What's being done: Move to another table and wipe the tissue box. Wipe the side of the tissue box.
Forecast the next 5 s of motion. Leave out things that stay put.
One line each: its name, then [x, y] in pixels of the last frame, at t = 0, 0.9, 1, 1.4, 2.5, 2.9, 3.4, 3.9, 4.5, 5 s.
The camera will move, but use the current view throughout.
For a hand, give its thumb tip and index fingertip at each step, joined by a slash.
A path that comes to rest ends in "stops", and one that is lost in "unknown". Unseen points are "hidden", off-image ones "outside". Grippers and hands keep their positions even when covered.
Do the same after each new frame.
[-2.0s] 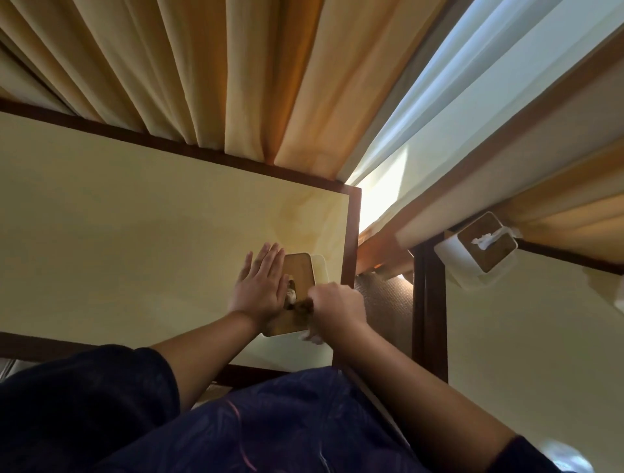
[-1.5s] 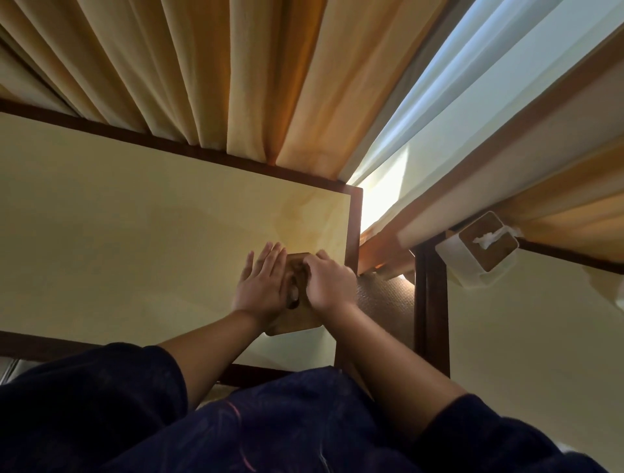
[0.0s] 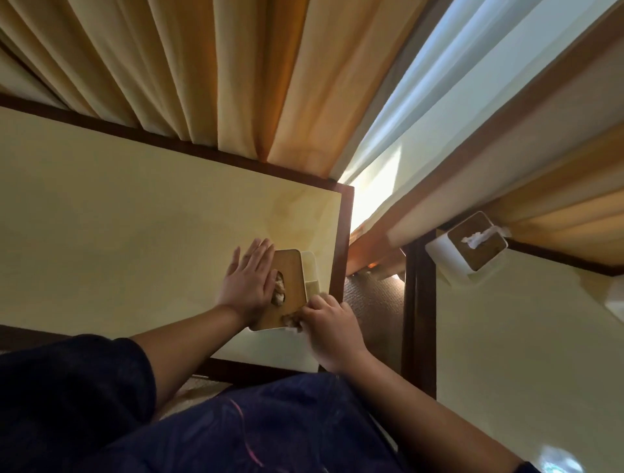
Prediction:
white tissue box with wooden lid: [278, 289] [290, 286] [290, 284] [287, 282] [284, 281] stops
brown cleaning cloth: [297, 318] [349, 301] [358, 292] [330, 285] [318, 289] [314, 259] [317, 300] [313, 269] [312, 261] [314, 306]
left hand: [274, 270]/[270, 244] [298, 280]/[277, 249] [301, 283]/[277, 251] [299, 278]/[276, 238] [295, 276]/[275, 240] stops
right hand: [303, 325]/[298, 319] [356, 295]/[352, 291] [366, 285]/[359, 280] [329, 276]/[323, 271] [317, 288]/[316, 267] [318, 253]/[311, 237] [318, 294]/[314, 274] [313, 267]/[311, 246] [313, 256]/[311, 241] [313, 305]/[311, 283]

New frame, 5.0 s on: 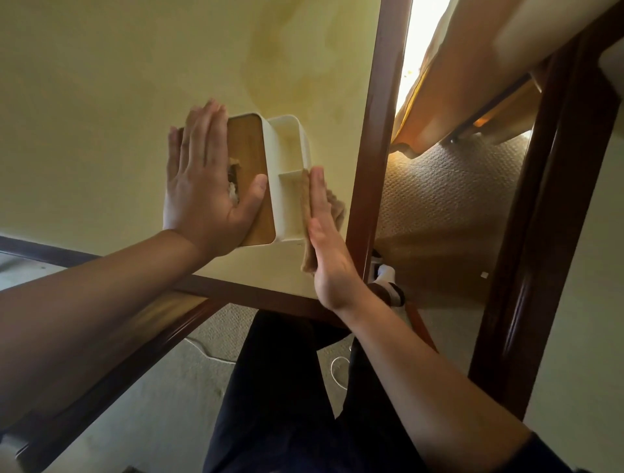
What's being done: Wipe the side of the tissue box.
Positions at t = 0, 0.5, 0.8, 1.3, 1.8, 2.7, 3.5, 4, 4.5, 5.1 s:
white tissue box with wooden lid: [240, 180] [239, 181] [236, 181] [237, 180] [234, 179] [228, 182] [223, 202] stops
brown cleaning cloth: [314, 216] [305, 133] [306, 162] [312, 196] [304, 151] [295, 133] [269, 134] [290, 229] [271, 149] [283, 194]
left hand: [259, 169]/[217, 106] [260, 169]/[218, 105] [257, 168]/[214, 106] [256, 169]/[212, 107] [254, 166]/[208, 107] [233, 127]/[152, 139] [265, 206]/[223, 129] stops
right hand: [307, 215]/[312, 175] [300, 129]/[305, 89] [298, 157]/[303, 120] [296, 186]/[306, 148] [297, 143]/[295, 108] [293, 124]/[293, 95] [258, 136]/[259, 109] [285, 225]/[277, 181] [256, 151]/[254, 114] [265, 193]/[267, 150]

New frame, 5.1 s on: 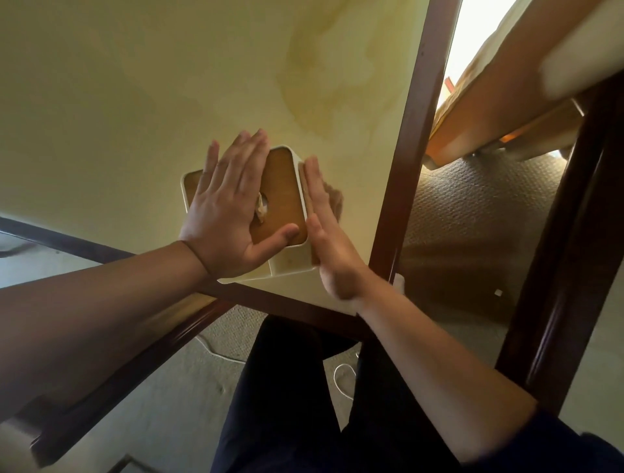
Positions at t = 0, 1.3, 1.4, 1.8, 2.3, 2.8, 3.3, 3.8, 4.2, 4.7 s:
white tissue box with wooden lid: [253, 212] [254, 213] [254, 212] [252, 212] [255, 213] [257, 212] [248, 214] [230, 218] [222, 220] [222, 220]
brown cleaning cloth: [317, 207] [307, 169] [316, 200] [318, 226] [310, 178] [307, 158] [311, 170] [310, 254] [262, 154] [292, 236]
left hand: [297, 218]/[261, 137] [297, 218]/[261, 138] [297, 218]/[261, 138] [297, 218]/[260, 138] [298, 219]/[261, 138] [296, 220]/[261, 137] [276, 170]/[176, 186] [281, 230]/[221, 143] [273, 238]/[223, 144] [272, 238]/[223, 142]
right hand: [300, 205]/[303, 161] [297, 163]/[291, 131] [306, 198]/[303, 157] [308, 222]/[306, 176] [295, 175]/[293, 134] [301, 153]/[295, 114] [309, 164]/[299, 134] [304, 256]/[295, 210] [247, 148]/[249, 124] [283, 232]/[276, 197]

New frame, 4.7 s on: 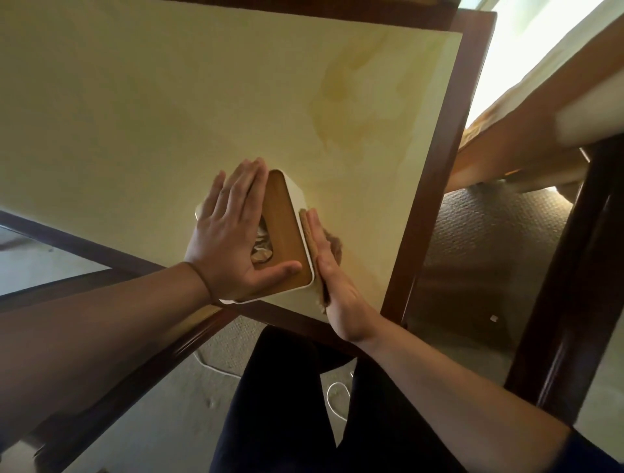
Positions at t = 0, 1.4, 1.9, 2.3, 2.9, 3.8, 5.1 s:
white tissue box with wooden lid: [255, 238] [258, 239] [258, 239] [259, 239] [257, 237] [247, 234] [274, 239]
brown cleaning cloth: [319, 257] [301, 188] [310, 224] [299, 188] [301, 193] [300, 211] [311, 163]
left hand: [303, 258]/[262, 164] [305, 257]/[261, 166] [304, 257]/[261, 165] [304, 257]/[261, 166] [304, 256]/[261, 166] [280, 213]/[205, 150] [308, 258]/[283, 185]
right hand: [312, 253]/[305, 218] [284, 181]/[284, 148] [302, 222]/[299, 183] [286, 184]/[284, 152] [289, 192]/[286, 159] [294, 210]/[300, 174] [306, 160]/[303, 133]

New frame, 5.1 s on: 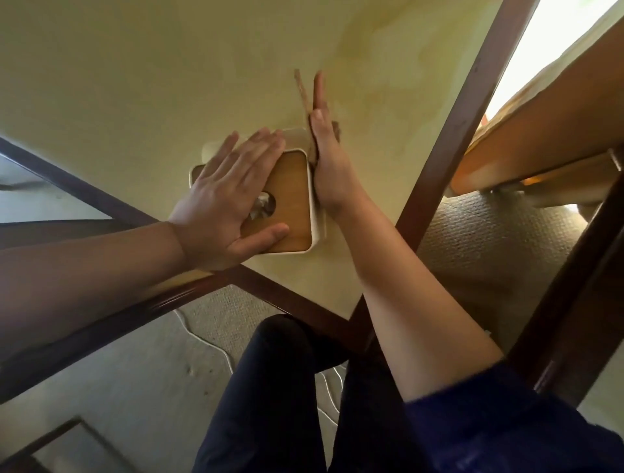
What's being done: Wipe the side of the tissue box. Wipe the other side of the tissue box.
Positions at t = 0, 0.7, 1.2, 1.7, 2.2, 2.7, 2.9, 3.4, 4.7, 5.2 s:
white tissue box with wooden lid: [257, 192] [258, 193] [257, 193] [259, 193] [260, 192] [260, 194] [260, 194] [256, 199] [248, 204] [188, 187]
brown cleaning cloth: [312, 121] [322, 167] [320, 240] [317, 126] [325, 241] [317, 120] [326, 182] [313, 166] [411, 232] [270, 263]
left hand: [290, 218]/[276, 136] [291, 218]/[276, 136] [290, 219]/[275, 135] [291, 223]/[277, 137] [290, 222]/[278, 136] [291, 222]/[278, 137] [291, 222]/[277, 136] [290, 226]/[279, 139] [259, 266]/[291, 151] [195, 229]/[218, 140]
right hand: [306, 114]/[310, 89] [313, 153]/[315, 126] [315, 236]/[319, 194] [309, 124]/[311, 98] [317, 236]/[324, 195] [309, 109]/[307, 86] [313, 174]/[315, 141] [315, 169]/[318, 140] [415, 263]/[434, 238] [288, 261]/[315, 241]

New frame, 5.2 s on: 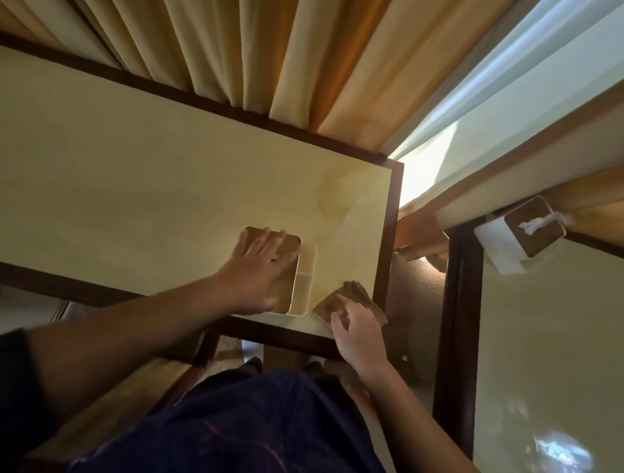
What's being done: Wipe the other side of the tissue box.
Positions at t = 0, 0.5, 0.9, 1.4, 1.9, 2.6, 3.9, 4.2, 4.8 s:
white tissue box with wooden lid: [276, 272] [266, 269] [254, 258] [239, 255] [251, 253] [265, 252] [270, 250] stops
brown cleaning cloth: [351, 305] [353, 305] [353, 305] [318, 318] [331, 297] [309, 261] [307, 265] [313, 238] [312, 265]
left hand: [280, 299]/[299, 242] [297, 266]/[281, 224] [253, 255]/[232, 215] [243, 239]/[235, 203] [274, 240]/[272, 215] [275, 241]/[273, 214] [269, 239]/[269, 213] stops
right hand: [333, 310]/[340, 296] [297, 292]/[312, 253] [258, 275]/[272, 228] [315, 289]/[318, 271] [324, 304]/[327, 300] [284, 264]/[280, 258] [275, 275]/[277, 249] [276, 243]/[278, 217] [277, 274]/[283, 248]

